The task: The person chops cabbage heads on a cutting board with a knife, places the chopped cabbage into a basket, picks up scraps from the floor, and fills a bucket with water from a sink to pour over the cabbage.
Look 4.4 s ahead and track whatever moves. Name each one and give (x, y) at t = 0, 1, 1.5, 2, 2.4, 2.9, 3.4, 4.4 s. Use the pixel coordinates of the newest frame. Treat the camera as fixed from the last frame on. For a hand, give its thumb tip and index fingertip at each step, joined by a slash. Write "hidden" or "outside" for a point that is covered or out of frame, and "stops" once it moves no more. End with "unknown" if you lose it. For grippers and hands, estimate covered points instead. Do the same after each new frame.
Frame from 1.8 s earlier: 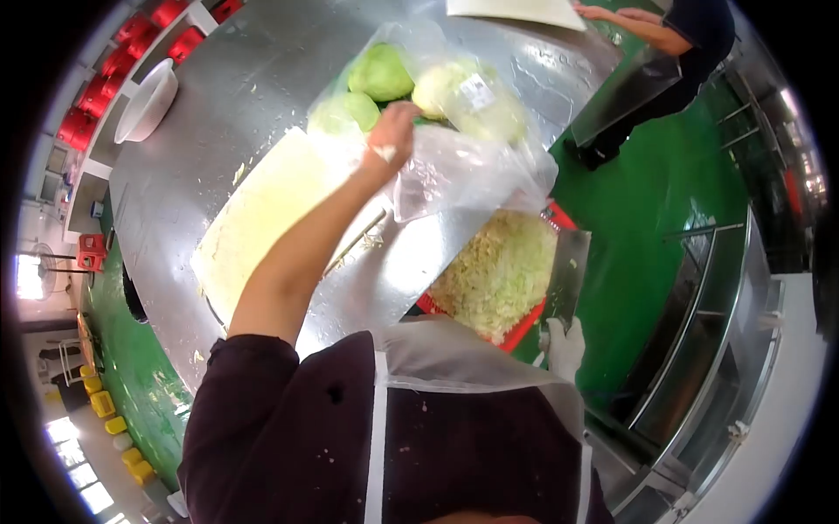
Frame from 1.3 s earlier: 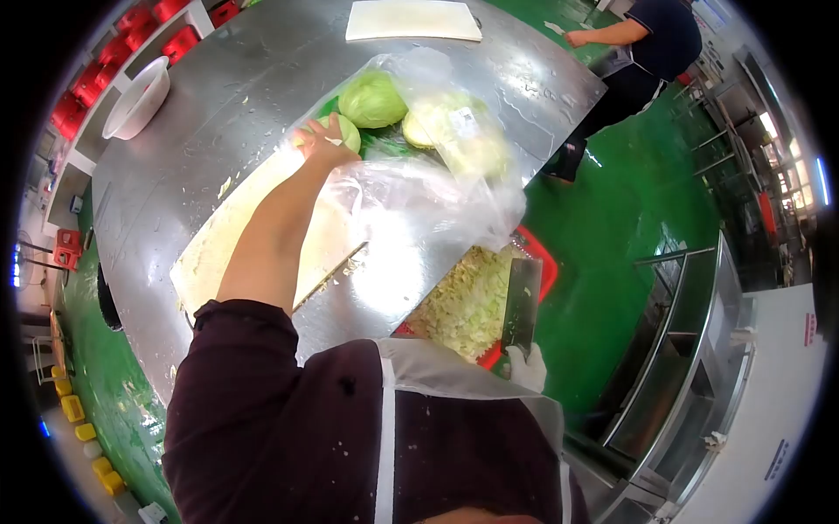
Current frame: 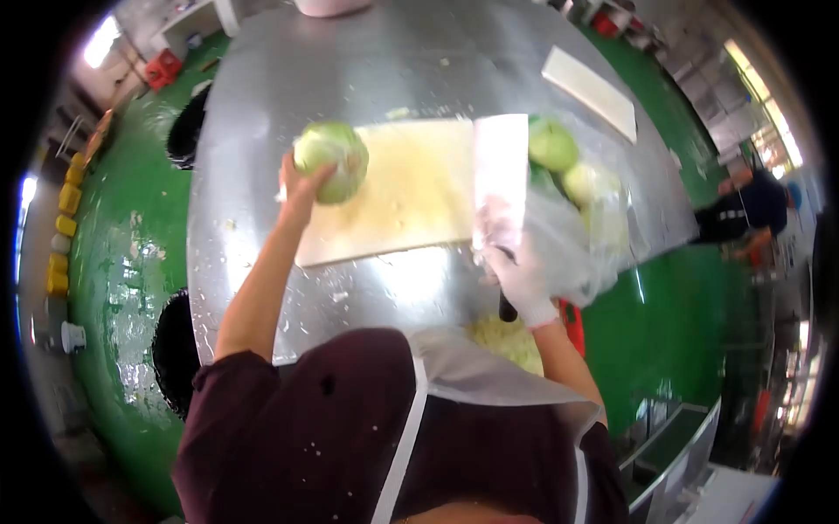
steel cleaver: (501, 183) (443, 194) (402, 196) (388, 187) (368, 192) (371, 214) (374, 234) (487, 206)
green cabbage head: (330, 162) (380, 218) (378, 217) (378, 215) (366, 214) (370, 210) (381, 179) (390, 194)
cabbage half with stem: hidden hidden hidden hidden hidden hidden (313, 243) (270, 230)
left hand: (334, 164)/(307, 146) (356, 225)/(371, 185) (371, 211)/(372, 201) (368, 200)/(366, 194) (361, 201)/(358, 194) (370, 202)/(359, 187) (292, 251)/(284, 233) (375, 214)/(391, 198)
right hand: (493, 248)/(499, 243) (458, 249)/(465, 248) (453, 252)/(469, 251) (445, 243)/(454, 236) (402, 242)/(421, 235) (414, 277)/(425, 279) (407, 275)/(421, 274) (500, 261)/(511, 259)

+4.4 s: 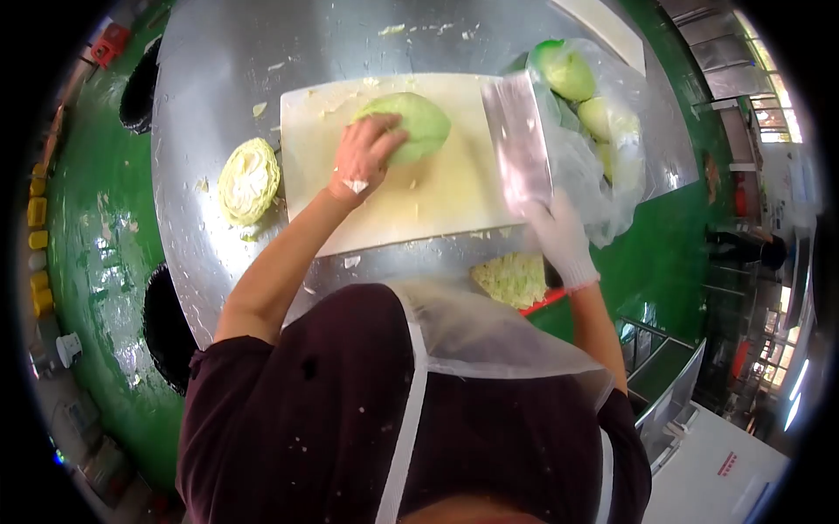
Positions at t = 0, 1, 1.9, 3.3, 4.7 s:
steel cleaver: (518, 141) (406, 120) (387, 154) (483, 163) (416, 131)
green cabbage head: (404, 127) (388, 153) (388, 148) (406, 156) (421, 148)
left hand: (383, 150)/(405, 132) (386, 155)/(388, 144) (374, 174)/(380, 162) (358, 183)/(426, 134) (402, 194)/(384, 135)
right hand: (533, 206)/(542, 202) (449, 166)/(462, 161) (446, 198)/(461, 192) (492, 228)/(501, 217) (449, 192)/(456, 191)

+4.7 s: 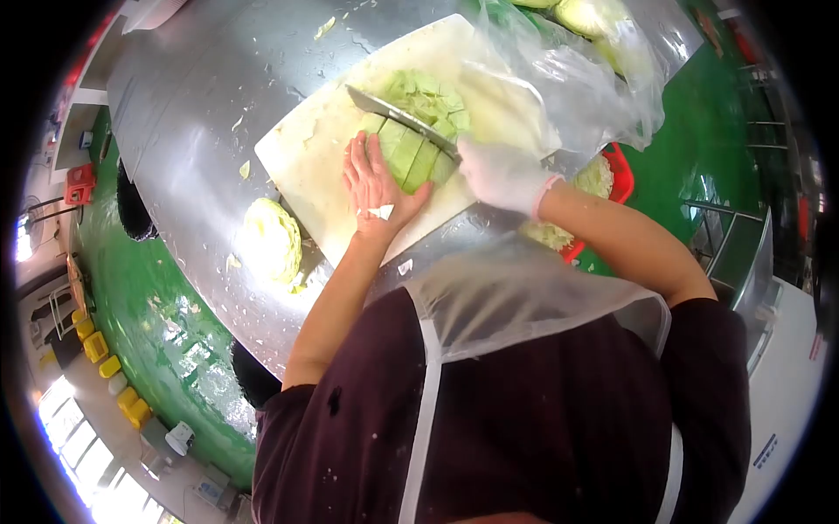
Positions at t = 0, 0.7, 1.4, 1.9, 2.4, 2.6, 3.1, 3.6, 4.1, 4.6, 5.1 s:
steel cleaver: (402, 119) (398, 130) (373, 140) (371, 156) (383, 178) (379, 173) (431, 94) (399, 109) (539, 145) (646, 174) (652, 216)
green cabbage head: (417, 134) (409, 138) (402, 142) (403, 141) (405, 141) (404, 138) (400, 147) (428, 163) (536, 180) (626, 169) hidden
left hand: (422, 185)/(373, 139) (399, 171)/(365, 146) (370, 169)/(360, 162) (373, 171)/(368, 165) (374, 181)/(370, 175) (377, 180)/(372, 174) (432, 224)/(363, 167) (435, 223)/(381, 148) (497, 204)/(516, 174) (602, 204)/(633, 174) (514, 155)/(531, 142)
right hand: (467, 165)/(474, 159) (459, 175)/(468, 164) (441, 179)/(451, 170) (433, 189)/(443, 181) (458, 219)/(470, 206) (443, 217)/(454, 204) (495, 153)/(510, 148) (471, 113)/(466, 115) (603, 170)/(600, 169) (674, 222)/(672, 214) (646, 253)/(646, 249)

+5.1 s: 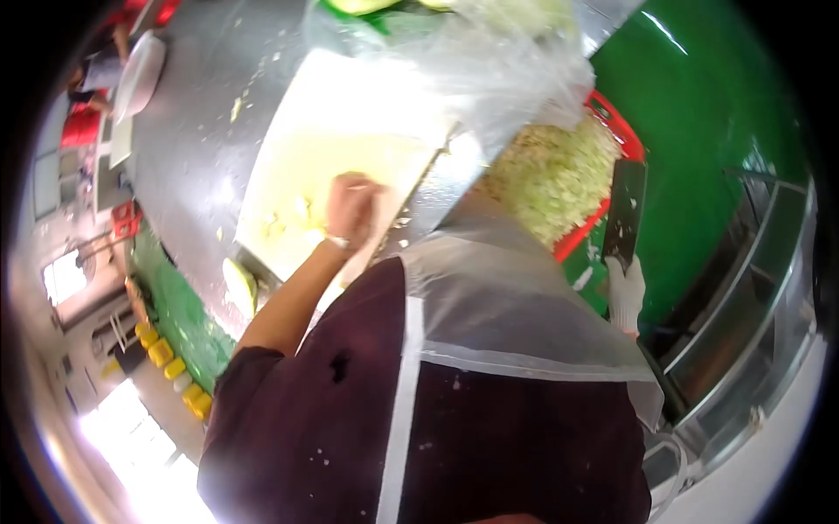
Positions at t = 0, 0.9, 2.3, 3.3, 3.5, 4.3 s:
steel cleaver: (625, 212) (610, 242) (527, 157) hidden (342, 53) (303, 178)
cabbage half with stem: (240, 288) (240, 288) (241, 284) (301, 218) (304, 207) (304, 208)
left hand: (372, 200)/(377, 185) (539, 230)/(560, 202) (270, 283)/(233, 274) (322, 234)/(299, 214) (344, 226)/(313, 207) (322, 230)/(312, 218)
right hand: (614, 262)/(620, 255) (587, 289)/(591, 282) (522, 237)/(536, 210) unknown

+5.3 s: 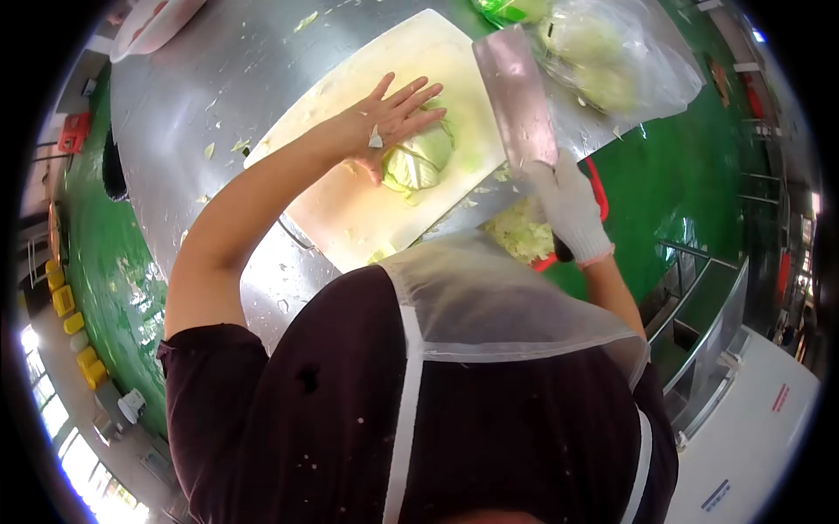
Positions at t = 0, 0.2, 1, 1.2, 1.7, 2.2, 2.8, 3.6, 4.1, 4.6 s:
steel cleaver: (515, 100) (517, 108) (440, 57) (410, 91) (394, 96) (408, 95) (452, 137) (448, 155) (380, 108) (346, 137)
cabbage half with stem: (417, 148) (431, 128) (413, 125) (408, 130) (403, 137) (404, 139) (340, 184) (344, 172) (356, 154) (348, 163)
left hand: (370, 177)/(441, 111) (410, 170)/(430, 90) (412, 151)/(381, 109) (394, 146)/(382, 121) (386, 140)/(377, 122) (415, 143)/(416, 113) (350, 173)/(327, 155) (331, 198)/(339, 144) (341, 170)/(327, 149) (344, 174)/(328, 155)
right hand: (537, 166)/(546, 172) (534, 170)/(542, 180) (482, 118)/(494, 116) (458, 146)/(467, 141) (441, 146)/(455, 141) (457, 131)/(466, 134) (517, 162)/(533, 153) (513, 157)/(529, 144) (443, 163)/(450, 147) (396, 180)/(410, 169)

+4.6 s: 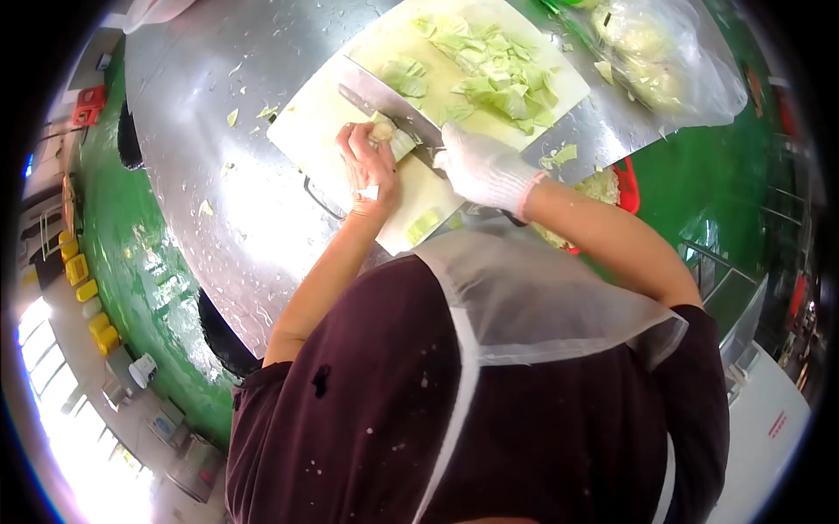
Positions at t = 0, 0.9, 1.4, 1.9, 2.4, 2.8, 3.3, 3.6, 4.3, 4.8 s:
steel cleaver: (389, 107) (459, 99) (526, 91) (487, 98) (381, 129) (577, 46) (443, 23) (519, 78) (668, 202) (649, 237)
cabbage half with stem: (389, 136) (490, 68) (467, 62) (505, 76) (505, 76) (505, 76) (522, 72) (609, 111) (716, 189) hidden
left hand: (383, 147)/(366, 126) (184, 320)/(166, 348) (431, 59)/(416, 32) (402, 148)/(403, 118) (385, 160)/(357, 140) (443, 228)/(402, 147) (476, 159)/(428, 72) (523, 189)/(507, 98) (635, 213)/(670, 187) (655, 172)/(663, 139)
right hand: (442, 158)/(458, 147) (514, 150)/(527, 139) (563, 161)/(576, 162) (530, 170)/(542, 170) (456, 165)/(465, 160) (600, 100)/(610, 103) (526, 32)/(514, 24) (597, 88)/(589, 82) (667, 244)/(669, 243) (629, 264)/(631, 264)

